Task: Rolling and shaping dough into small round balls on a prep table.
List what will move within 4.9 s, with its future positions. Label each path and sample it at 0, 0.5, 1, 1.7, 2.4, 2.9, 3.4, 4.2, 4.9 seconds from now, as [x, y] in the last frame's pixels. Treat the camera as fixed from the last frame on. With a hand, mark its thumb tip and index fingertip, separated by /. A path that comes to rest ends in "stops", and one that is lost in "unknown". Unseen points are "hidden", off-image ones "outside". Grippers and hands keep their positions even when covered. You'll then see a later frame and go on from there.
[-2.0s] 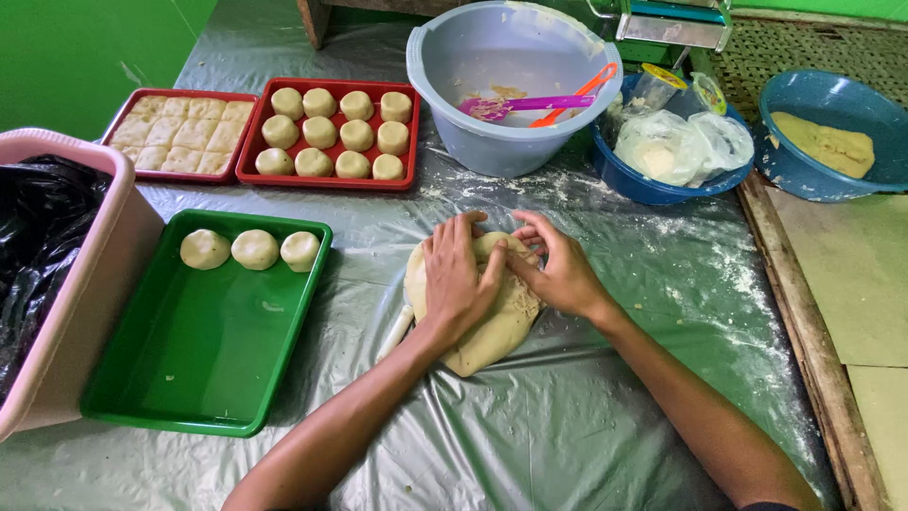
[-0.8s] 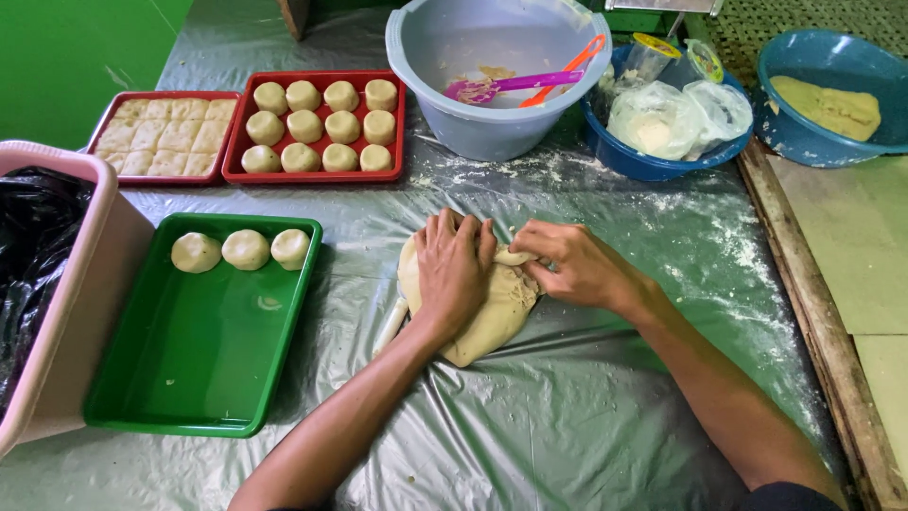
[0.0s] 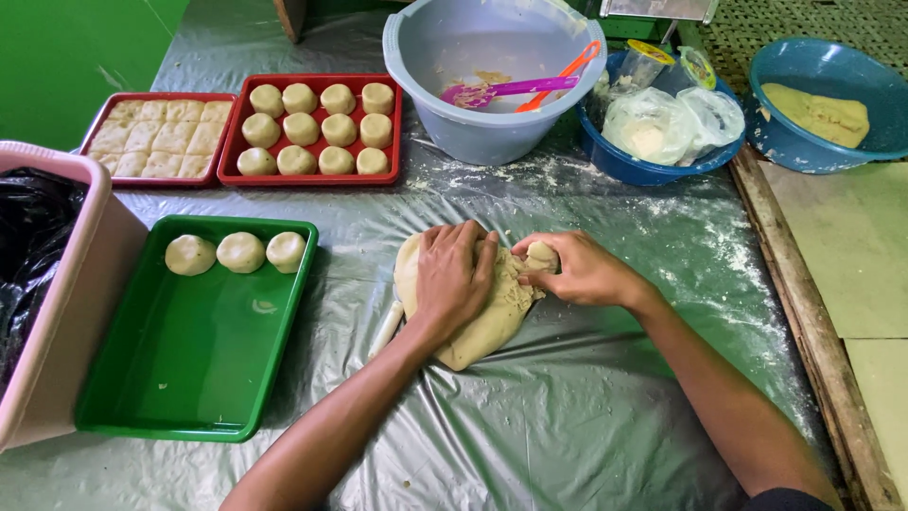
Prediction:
small dough ball: [541, 254] [548, 254] [572, 253] [503, 250] [453, 254] [479, 261] [474, 267] stops
left hand: [494, 237]/[482, 251] [497, 238]/[484, 249] [486, 244]/[482, 226] [540, 262]/[522, 206] [463, 219]/[451, 261] [499, 264]/[487, 257] [495, 275]/[492, 269] [495, 268]/[493, 262] [496, 268]/[493, 260]
right hand: [522, 279]/[519, 266] [535, 272]/[526, 266] [555, 280]/[553, 276] [519, 281]/[497, 233] [514, 302]/[514, 256] [504, 298]/[512, 258] [507, 287]/[507, 271] [524, 305]/[520, 280] [544, 266]/[533, 257]

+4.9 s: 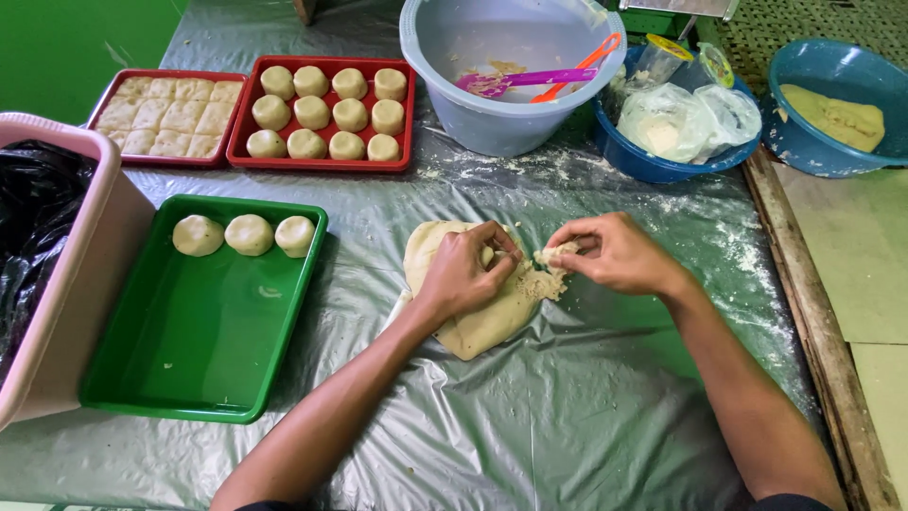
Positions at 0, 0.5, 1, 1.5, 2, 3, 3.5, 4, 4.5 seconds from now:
small dough ball: [487, 255] [501, 251] [500, 250] [492, 250] [562, 274] [507, 262] [474, 262] [528, 250] [617, 266]
left hand: [511, 264]/[508, 256] [506, 201]/[519, 224] [538, 240]/[537, 224] [491, 211]/[480, 272] [485, 217]/[569, 272] [537, 243]/[541, 213] [467, 203]/[476, 275] [456, 204]/[529, 218] [488, 214]/[546, 259]
right hand: [560, 264]/[549, 255] [534, 246]/[518, 230] [526, 264]/[527, 244] [520, 253]/[521, 239] [537, 260]/[535, 247] [498, 286]/[504, 250] [557, 242]/[540, 223] [553, 260]/[534, 205] [578, 236]/[583, 280]

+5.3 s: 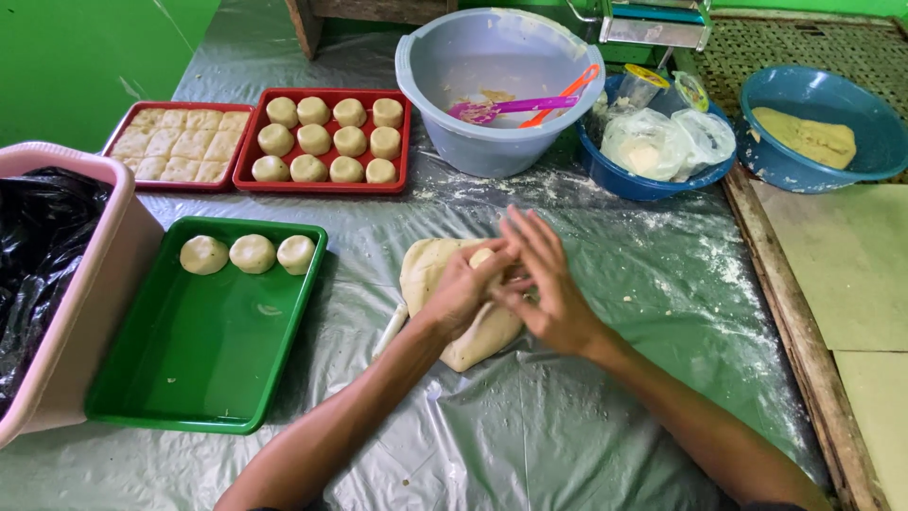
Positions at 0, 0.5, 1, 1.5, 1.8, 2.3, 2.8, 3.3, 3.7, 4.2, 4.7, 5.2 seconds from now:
small dough ball: [484, 261] [468, 257] [540, 280] [516, 278] [495, 284] [476, 269] [452, 261] [532, 282] [500, 303] [526, 296] stops
left hand: [521, 251]/[526, 243] [503, 233]/[490, 277] [473, 232]/[540, 282] [465, 214]/[531, 225] [490, 216]/[532, 224] [496, 225]/[496, 277] [460, 218]/[460, 260] [446, 234]/[519, 272] [506, 309]/[489, 234] [511, 273]/[500, 212] [547, 300]/[499, 216] [511, 277]/[504, 227]
right hand: [493, 289]/[499, 224] [504, 281]/[503, 232] [512, 280]/[509, 255] [502, 278]/[496, 277] [464, 306]/[487, 233] [514, 224]/[527, 231] [489, 285]/[498, 275] [497, 267]/[489, 255] [484, 330]/[458, 221] [555, 261]/[521, 157] [589, 245]/[554, 145] [573, 209]/[535, 151]

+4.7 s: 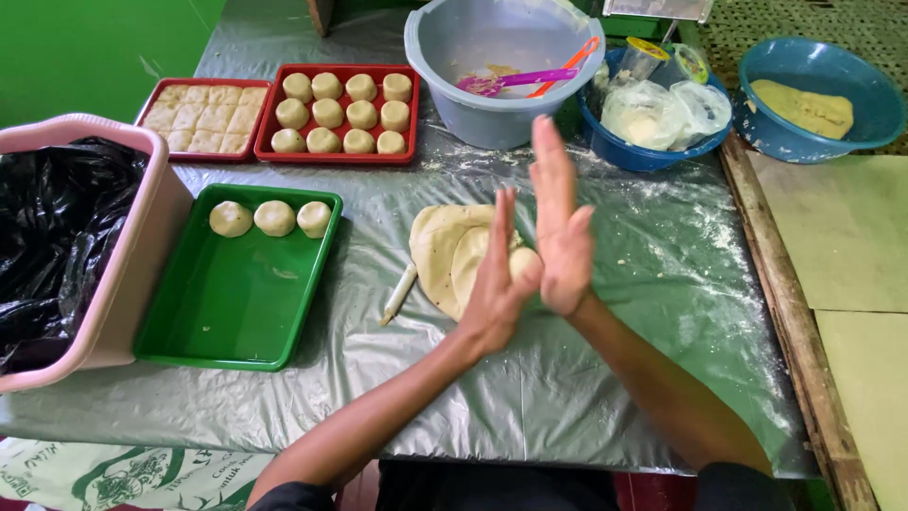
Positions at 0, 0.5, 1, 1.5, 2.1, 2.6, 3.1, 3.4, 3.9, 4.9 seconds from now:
small dough ball: [524, 264] [521, 266] [525, 247] [524, 241] [494, 245] [484, 228] [479, 228] [467, 229] [484, 227] [510, 234]
left hand: [545, 266]/[501, 189] [512, 246]/[506, 201] [499, 233]/[497, 184] [520, 252]/[510, 172] [491, 203]/[475, 148] [451, 168]/[453, 118] [470, 178]/[487, 202] [459, 179]/[483, 219] [496, 226]/[497, 194] [516, 240]/[512, 236]
right hand: [583, 209]/[551, 116] [569, 178]/[536, 124] [562, 173]/[543, 106] [567, 162]/[535, 109] [513, 230]/[505, 162] [492, 235]/[492, 162] [507, 193]/[501, 168] [539, 261]/[536, 247] [496, 257]/[495, 176] [480, 242]/[485, 231]

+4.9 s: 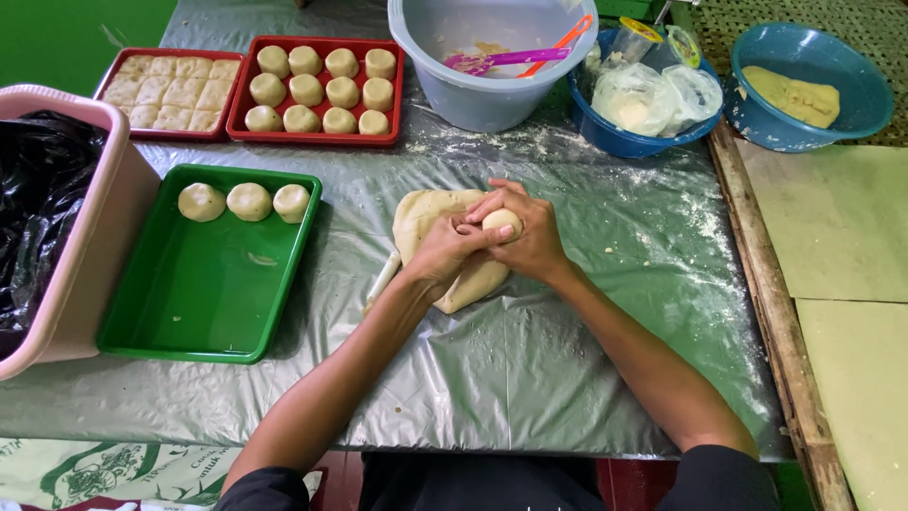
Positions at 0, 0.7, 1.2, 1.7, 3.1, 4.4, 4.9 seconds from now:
small dough ball: [501, 226] [491, 228] [491, 228] [493, 229] [480, 221] stops
left hand: [507, 232]/[503, 227] [497, 220]/[486, 198] [499, 230]/[473, 189] [498, 232]/[475, 191] [487, 228]/[462, 185] [491, 225]/[470, 187] [491, 226]/[471, 184]
right hand: [470, 234]/[475, 223] [462, 238]/[468, 222] [465, 246]/[470, 223] [468, 250]/[471, 226] [463, 248]/[463, 205] [460, 257]/[460, 210] [465, 250]/[471, 202]

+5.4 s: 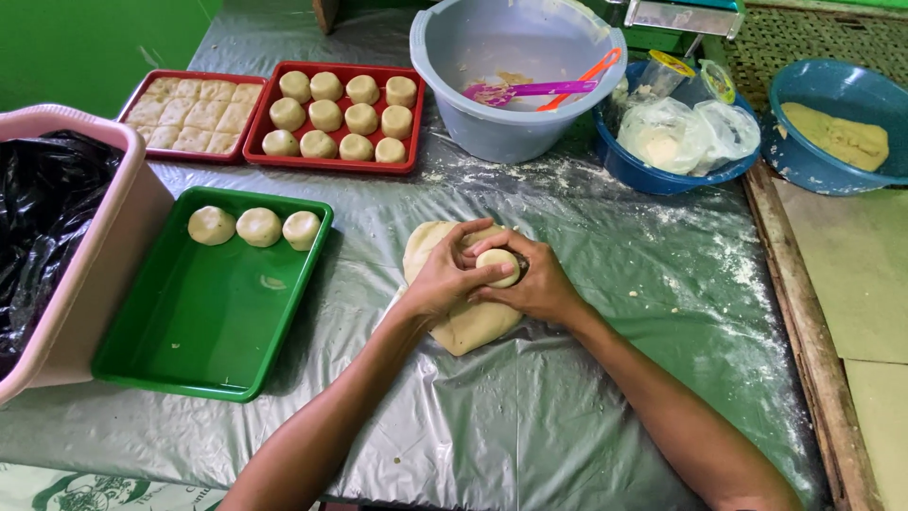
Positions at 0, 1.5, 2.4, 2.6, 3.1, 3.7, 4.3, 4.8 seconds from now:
left hand: [505, 272]/[487, 222] [504, 256]/[484, 218] stops
right hand: [470, 297]/[474, 255] [476, 288]/[475, 240] [479, 294]/[479, 243] [478, 301]/[473, 242] [482, 293]/[485, 243] [482, 295]/[484, 243] [474, 293]/[478, 239] [474, 297]/[476, 235]

